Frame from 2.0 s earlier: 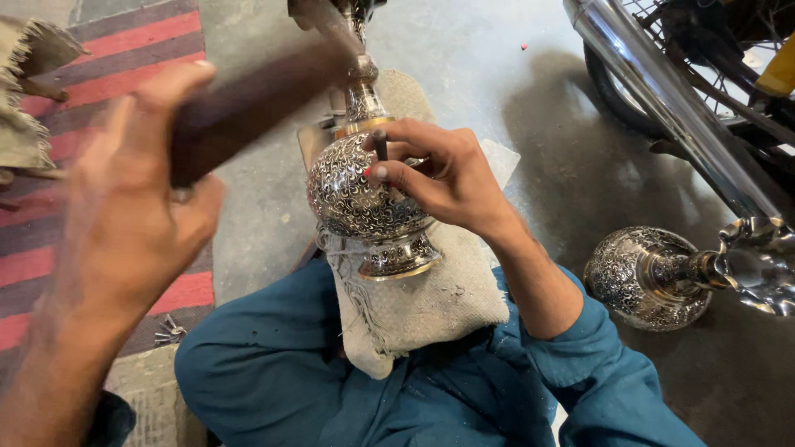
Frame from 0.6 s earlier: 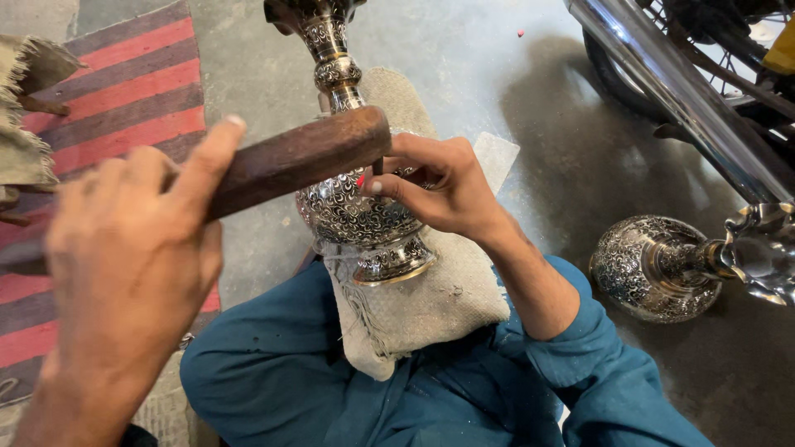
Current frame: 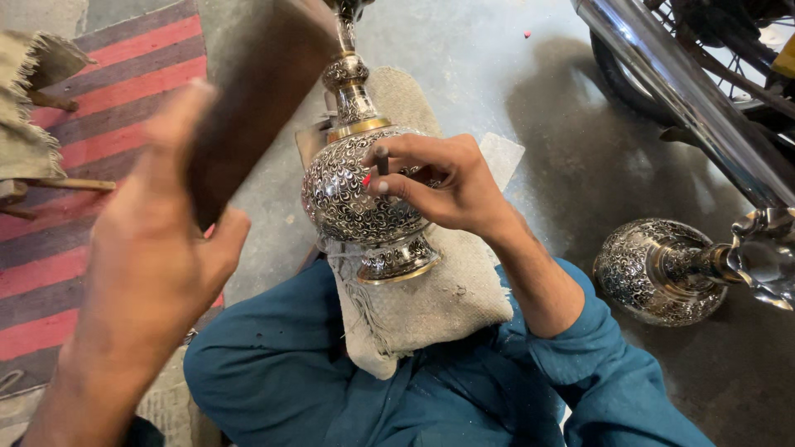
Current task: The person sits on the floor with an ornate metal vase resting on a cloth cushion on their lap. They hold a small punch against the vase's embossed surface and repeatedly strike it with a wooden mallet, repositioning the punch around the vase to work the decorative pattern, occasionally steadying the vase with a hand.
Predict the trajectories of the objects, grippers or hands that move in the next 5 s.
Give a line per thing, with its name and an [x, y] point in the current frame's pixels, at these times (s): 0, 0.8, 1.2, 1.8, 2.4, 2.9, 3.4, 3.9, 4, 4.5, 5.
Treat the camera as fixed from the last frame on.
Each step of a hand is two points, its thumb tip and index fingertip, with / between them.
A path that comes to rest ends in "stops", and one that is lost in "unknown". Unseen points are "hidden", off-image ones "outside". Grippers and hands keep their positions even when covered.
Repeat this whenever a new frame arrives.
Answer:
dark wooden mallet: [236, 143] [250, 185] [226, 150] [236, 176] [249, 182] [230, 175] [203, 181] [257, 208] [223, 194] [235, 187] [248, 292]
small metal punch: [383, 168] [381, 172] [383, 173] [385, 173] [386, 174] [387, 175] [389, 175] [395, 174] [394, 176] [395, 178] [417, 152]
left hand: [227, 204]/[211, 104] [200, 196]/[216, 115] [226, 182]/[193, 92] [233, 203]/[191, 129] [234, 206]/[226, 125] [232, 207]/[205, 124] [231, 205]/[206, 115] [256, 245]/[220, 175] [257, 234]/[208, 165] [239, 225]/[231, 135] [313, 299]/[289, 288]
right hand: [379, 184]/[369, 154] [380, 187]/[369, 158] [381, 190]/[369, 161] [385, 190]/[371, 164] [387, 193]/[372, 170] [390, 193]/[370, 169] [394, 193]/[372, 165] [394, 195]/[380, 162] [394, 193]/[383, 162] [396, 196]/[384, 165] [414, 167]/[404, 145]

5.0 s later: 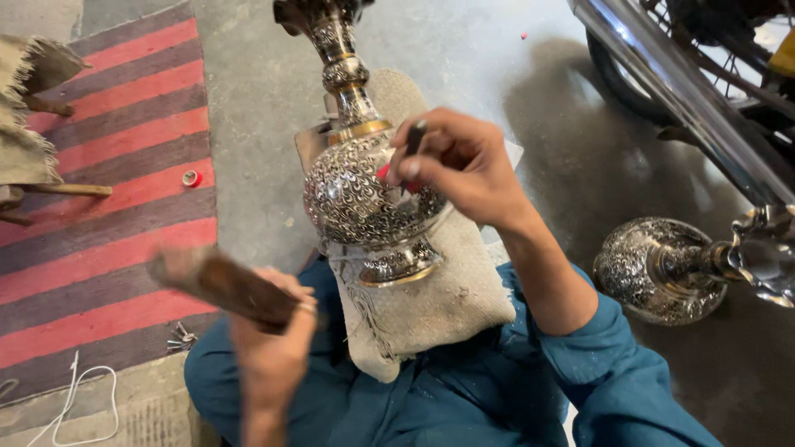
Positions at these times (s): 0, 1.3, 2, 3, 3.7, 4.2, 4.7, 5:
dark wooden mallet: [242, 293] [215, 239] [327, 335] [324, 353] [287, 352] [285, 336] [287, 336] [243, 365]
small metal punch: [411, 149] [390, 160] [484, 171] [406, 209] [388, 256] hidden hidden hidden
left hand: [309, 299]/[284, 289] [213, 278]/[192, 200] [337, 346]/[307, 301] [337, 369]/[315, 336] [299, 378]/[247, 349] [248, 337]/[245, 324] [241, 356]/[230, 344] [222, 349]/[246, 321]
right hand: [408, 164]/[398, 142] [376, 167]/[357, 144] [477, 174]/[488, 150] [400, 220]/[398, 193] [377, 256]/[371, 248] [389, 254]/[389, 248] [391, 258]/[395, 248] [391, 261]/[395, 250]

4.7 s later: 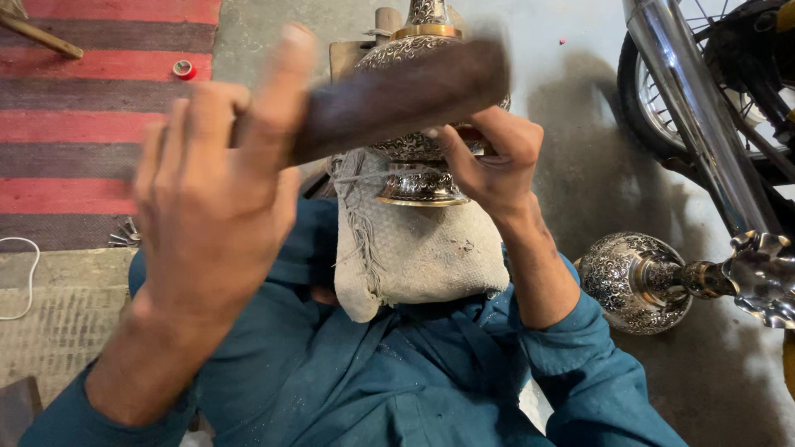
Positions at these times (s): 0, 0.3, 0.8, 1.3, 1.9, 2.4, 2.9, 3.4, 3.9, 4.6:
dark wooden mallet: [335, 122] [274, 141] [281, 136] [302, 130] [300, 134] [323, 131] [332, 152] [387, 140] [375, 144] [368, 145]
left hand: [268, 143]/[288, 79] [250, 124]/[305, 72] [247, 135]/[296, 77] [274, 125]/[307, 50] [276, 133]/[316, 72] [258, 135]/[304, 71] [337, 204]/[310, 124] [333, 177]/[358, 106] [316, 161]/[373, 93] [325, 146]/[372, 83]
right hand: [433, 125]/[442, 113] [434, 125]/[443, 112] [442, 126]/[442, 113] [445, 123]/[441, 112] [451, 124]/[447, 120] [454, 128]/[451, 123] [478, 123]/[475, 106] [475, 130]/[480, 117] [478, 132]/[480, 131] [480, 134]/[478, 129]

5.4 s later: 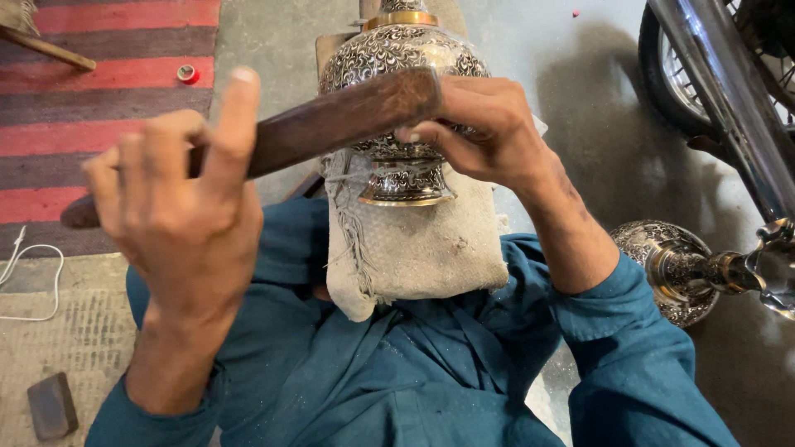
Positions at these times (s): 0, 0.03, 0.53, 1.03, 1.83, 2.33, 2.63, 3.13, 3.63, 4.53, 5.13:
dark wooden mallet: [267, 144] [273, 147] [271, 145] [283, 138] [231, 227] [256, 199] [226, 159] [186, 123] [212, 92] [224, 86] [190, 98]
small metal punch: hidden hidden hidden [414, 111] [472, 73] [370, 88] [366, 97] [366, 97] [366, 98] [371, 90] [374, 84]
left hand: [211, 151]/[236, 90] [212, 151]/[239, 92] [236, 171]/[212, 101] [258, 187]/[220, 112] [311, 238]/[278, 203] [303, 231]/[270, 191] [238, 206]/[188, 142] [188, 129]/[150, 62] [151, 124]/[128, 37] [176, 116]/[147, 8] [168, 121]/[160, 35]
right hand: [409, 129]/[402, 118] [409, 128]/[402, 119] [423, 126]/[415, 115] [405, 115]/[401, 95] [455, 88]/[462, 56] [363, 102]/[353, 70] [358, 103]/[345, 74] [368, 109]/[365, 91] [358, 108]/[358, 90] [368, 104]/[360, 83] [368, 101]/[357, 66]

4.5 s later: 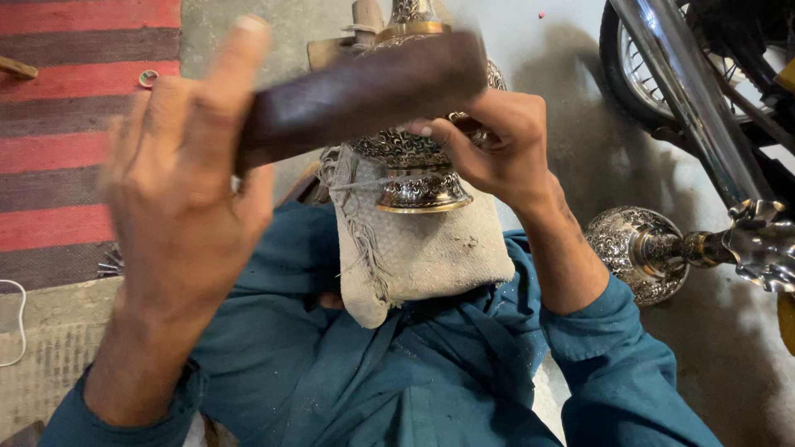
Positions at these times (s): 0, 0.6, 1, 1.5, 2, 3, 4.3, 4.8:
dark wooden mallet: [311, 114] [269, 126] [292, 140] [319, 92] [310, 112] [317, 107] [261, 194] [270, 170]
small metal punch: [434, 110] [439, 104] [443, 98] [442, 101] [439, 110] [440, 100] [490, 74] [428, 95]
left hand: [249, 144]/[261, 45] [237, 149]/[255, 68] [296, 203]/[262, 127] [284, 162]/[281, 63] [263, 137]/[290, 46] [258, 129]/[283, 43] [336, 223]/[303, 185] [310, 222]/[277, 180]
right hand: [424, 122]/[419, 102] [431, 120]/[424, 88] [435, 111]/[429, 82] [432, 116]/[434, 89] [436, 115]/[435, 101] [437, 119]/[432, 91] [472, 92]/[477, 61] [416, 111]/[418, 82]

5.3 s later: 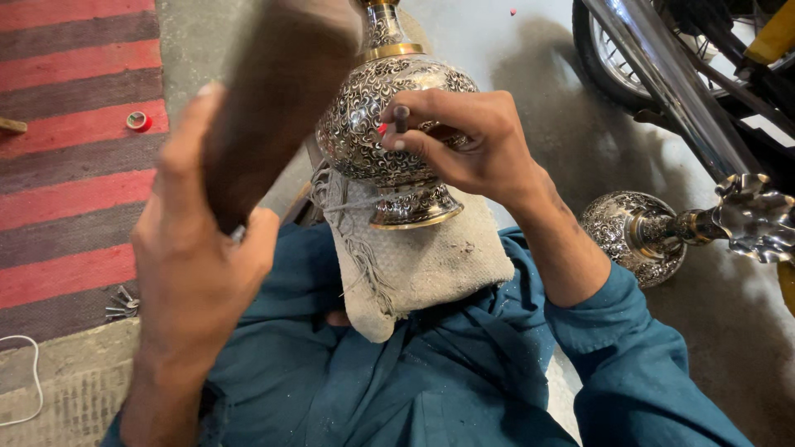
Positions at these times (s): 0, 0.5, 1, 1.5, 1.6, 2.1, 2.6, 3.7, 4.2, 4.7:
dark wooden mallet: [263, 130] [253, 145] [274, 143] [198, 132] [254, 161] [262, 181] [271, 130] [234, 79] [267, 82] [260, 113]
small metal punch: [400, 123] [401, 127] [412, 119] [385, 129] [380, 129] [413, 90] [397, 99] stops
left hand: [252, 196]/[210, 105] [205, 157]/[222, 78] [255, 198]/[230, 108] [247, 184]/[194, 96] [225, 194]/[225, 115] [283, 233]/[245, 180] [261, 198]/[230, 113] [249, 148]/[212, 29] [247, 167]/[219, 54] [228, 135]/[227, 56]
right hand: [395, 138]/[390, 113] [394, 140]/[389, 123] [408, 135]/[400, 108] [392, 147]/[382, 124] [397, 144]/[388, 124] [408, 117]/[398, 80] [399, 121]/[387, 76] [392, 120]/[387, 89] [392, 117]/[383, 86] [394, 117]/[380, 87]

